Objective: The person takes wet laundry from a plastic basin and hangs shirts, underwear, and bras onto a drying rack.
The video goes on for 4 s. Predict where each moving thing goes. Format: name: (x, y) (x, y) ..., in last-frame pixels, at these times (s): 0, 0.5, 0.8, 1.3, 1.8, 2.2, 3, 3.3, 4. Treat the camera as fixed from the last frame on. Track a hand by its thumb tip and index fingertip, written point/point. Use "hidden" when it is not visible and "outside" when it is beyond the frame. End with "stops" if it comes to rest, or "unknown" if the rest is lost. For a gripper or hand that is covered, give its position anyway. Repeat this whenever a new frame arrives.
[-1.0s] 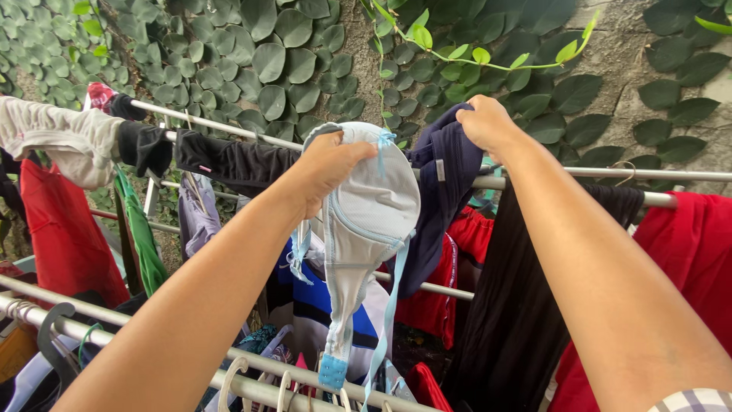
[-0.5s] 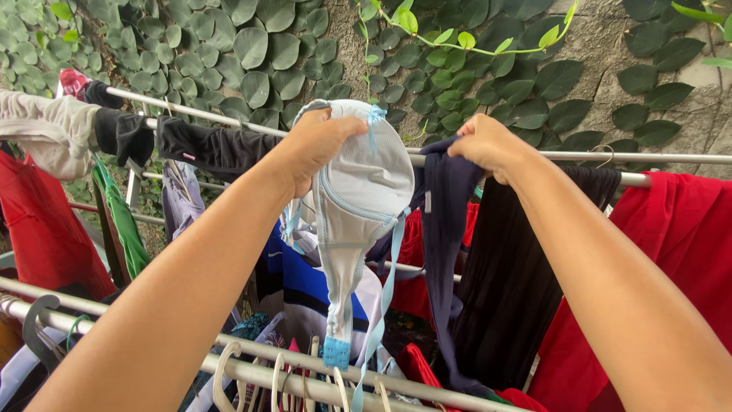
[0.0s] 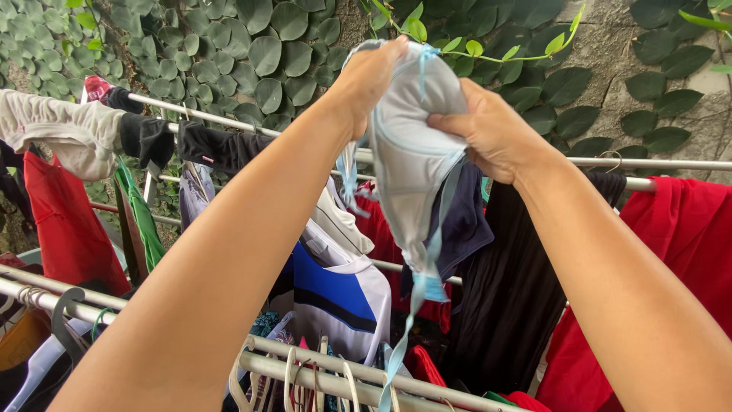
light blue bra: (412, 132) (410, 102) (401, 175) (391, 187) (391, 194) (395, 196) (387, 204) (329, 217) hidden
left hand: (402, 39)/(412, 60) (408, 44)/(382, 70) (387, 137)/(369, 146) (387, 189)/(388, 155) (383, 187)/(377, 156) (384, 192)/(377, 156) (394, 197)/(391, 173) (269, 259)/(287, 242) unknown
right hand: (428, 119)/(424, 92) (443, 89)/(455, 69) (428, 138)/(424, 127) (404, 199)/(426, 177) (451, 243)/(449, 251) (416, 263)/(405, 245) (438, 197)/(435, 177) (273, 269)/(264, 263) outside

